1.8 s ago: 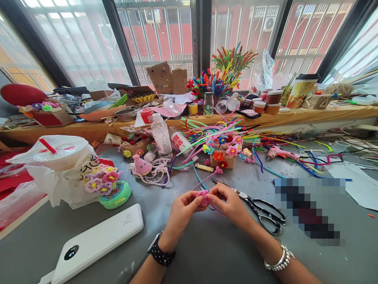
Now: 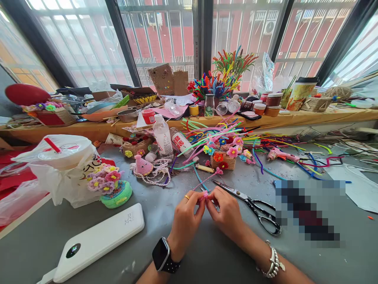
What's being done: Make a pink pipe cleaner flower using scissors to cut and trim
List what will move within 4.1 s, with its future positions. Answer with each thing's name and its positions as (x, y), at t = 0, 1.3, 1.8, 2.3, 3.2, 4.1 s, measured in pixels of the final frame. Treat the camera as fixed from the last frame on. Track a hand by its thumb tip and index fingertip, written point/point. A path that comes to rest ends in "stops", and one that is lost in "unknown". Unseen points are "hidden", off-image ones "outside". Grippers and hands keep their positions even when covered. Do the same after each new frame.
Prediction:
right hand: (208, 199)/(208, 204) (209, 197)/(207, 198) (207, 198)/(208, 201) (205, 197)/(206, 202) (208, 196)/(207, 203) (212, 194)/(212, 196)

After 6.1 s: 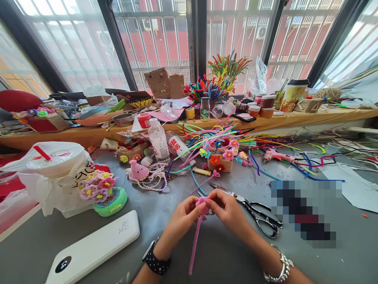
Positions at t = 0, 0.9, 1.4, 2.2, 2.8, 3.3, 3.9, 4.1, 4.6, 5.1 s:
pink pipe cleaner flower with stem: (202, 207) (204, 215) (204, 196) (193, 197) (190, 193) (190, 193) (192, 195) (191, 195) stops
small silver scissors: (201, 194) (201, 194) (205, 199) (210, 205) (214, 199) (208, 200) (204, 210) (203, 209) (204, 205) (202, 202)
left hand: (208, 204)/(207, 207) (210, 216)/(211, 229) (207, 207)/(208, 197) (196, 196)/(195, 199) (192, 194)/(193, 191) (192, 194)/(192, 194) (195, 196)/(195, 199) (194, 194)/(194, 199) (191, 194)/(192, 195) (190, 194)/(187, 196)
right hand: (205, 201)/(207, 207) (206, 205)/(211, 221) (209, 194)/(208, 207) (218, 209)/(217, 207) (221, 205)/(220, 208) (204, 205)/(208, 214) (199, 218)/(206, 222) (197, 217)/(210, 221) (198, 212)/(211, 219) (198, 211)/(198, 226)

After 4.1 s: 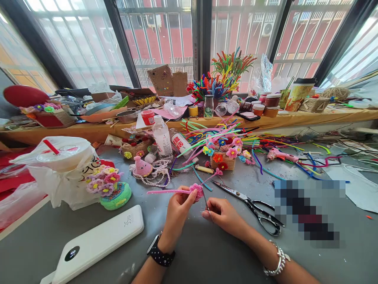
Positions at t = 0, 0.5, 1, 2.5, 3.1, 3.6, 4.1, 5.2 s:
small silver scissors: (207, 205) (208, 201) (206, 198) (205, 205) (205, 206) (212, 195) (209, 199) (204, 206)
left hand: (198, 191)/(197, 195) (195, 190)/(196, 191) (193, 190)/(191, 192) (196, 193)/(193, 199) (194, 191)/(191, 197) (193, 189)/(192, 187) stops
right hand: (200, 213)/(213, 217) (201, 207)/(214, 215) (202, 207)/(201, 221) (206, 212)/(203, 229) (201, 212)/(209, 224) (205, 202)/(208, 215) (203, 204)/(208, 217) (201, 210)/(209, 225)

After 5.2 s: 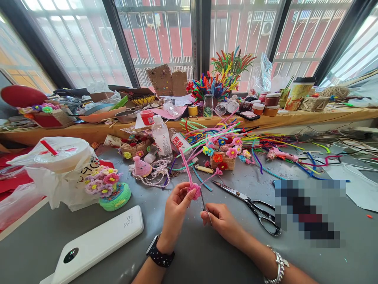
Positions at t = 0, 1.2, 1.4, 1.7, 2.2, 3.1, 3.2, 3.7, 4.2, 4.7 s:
pink pipe cleaner flower with stem: (193, 189) (195, 190) (194, 191) (193, 191) (184, 189) (196, 195) stops
left hand: (195, 191)/(193, 187) (196, 190)/(187, 182) (195, 189)/(186, 182) (193, 188)/(186, 183) (185, 186)/(182, 182) (196, 191)/(195, 188) (195, 191)/(194, 188) (197, 191)/(196, 190) stops
right hand: (201, 211)/(209, 225) (203, 211)/(208, 228) (201, 211)/(209, 225) (200, 210)/(210, 223) (203, 204)/(210, 220) (208, 209)/(207, 228) (211, 213)/(204, 232) (206, 220)/(211, 235) (202, 218)/(210, 232) (200, 217)/(211, 228)

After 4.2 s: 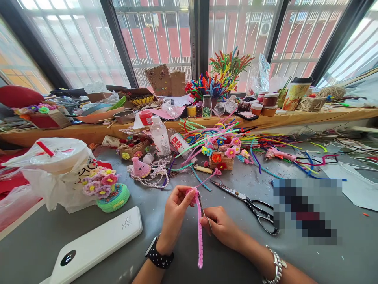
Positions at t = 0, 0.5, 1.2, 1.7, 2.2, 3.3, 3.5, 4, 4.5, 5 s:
small silver scissors: (203, 211) (203, 209) (203, 210) (205, 202) (204, 204) (204, 206) (205, 203) (204, 208) (208, 198) (212, 201)
left hand: (196, 191)/(193, 191) (195, 192)/(193, 193) (195, 191)/(193, 192) (189, 188)/(183, 184) (196, 192)/(191, 187) (192, 189)/(187, 187) (192, 189)/(186, 186) (192, 190)/(186, 186) (190, 189)/(186, 185) (193, 191)/(186, 186)
right hand: (201, 219)/(209, 232) (199, 218)/(210, 228) (199, 219)/(208, 231) (202, 211)/(207, 227) (204, 209)/(202, 226) (198, 213)/(209, 227) (201, 209)/(208, 226) (199, 215)/(208, 229) (203, 204)/(211, 215) (215, 205)/(215, 206)

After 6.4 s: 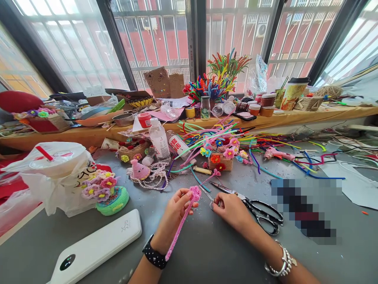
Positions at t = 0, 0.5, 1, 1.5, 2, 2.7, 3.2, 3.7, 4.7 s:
pink pipe cleaner flower with stem: (194, 195) (206, 211) (207, 199) (196, 196) (193, 191) stops
small silver scissors: (210, 199) (210, 195) (216, 193) (211, 201) (206, 209) (204, 207) stops
left hand: (194, 193)/(191, 194) (210, 207)/(202, 203) (210, 208)/(209, 200) (199, 197)/(198, 192) (196, 194)/(194, 187) (193, 192)/(190, 188) stops
right hand: (215, 204)/(215, 207) (208, 201)/(211, 212) (212, 191)/(214, 202) (206, 202)/(209, 212) (198, 218)/(211, 226) (199, 213)/(209, 229) (200, 211)/(207, 231) (202, 207)/(207, 232) (201, 211)/(207, 230)

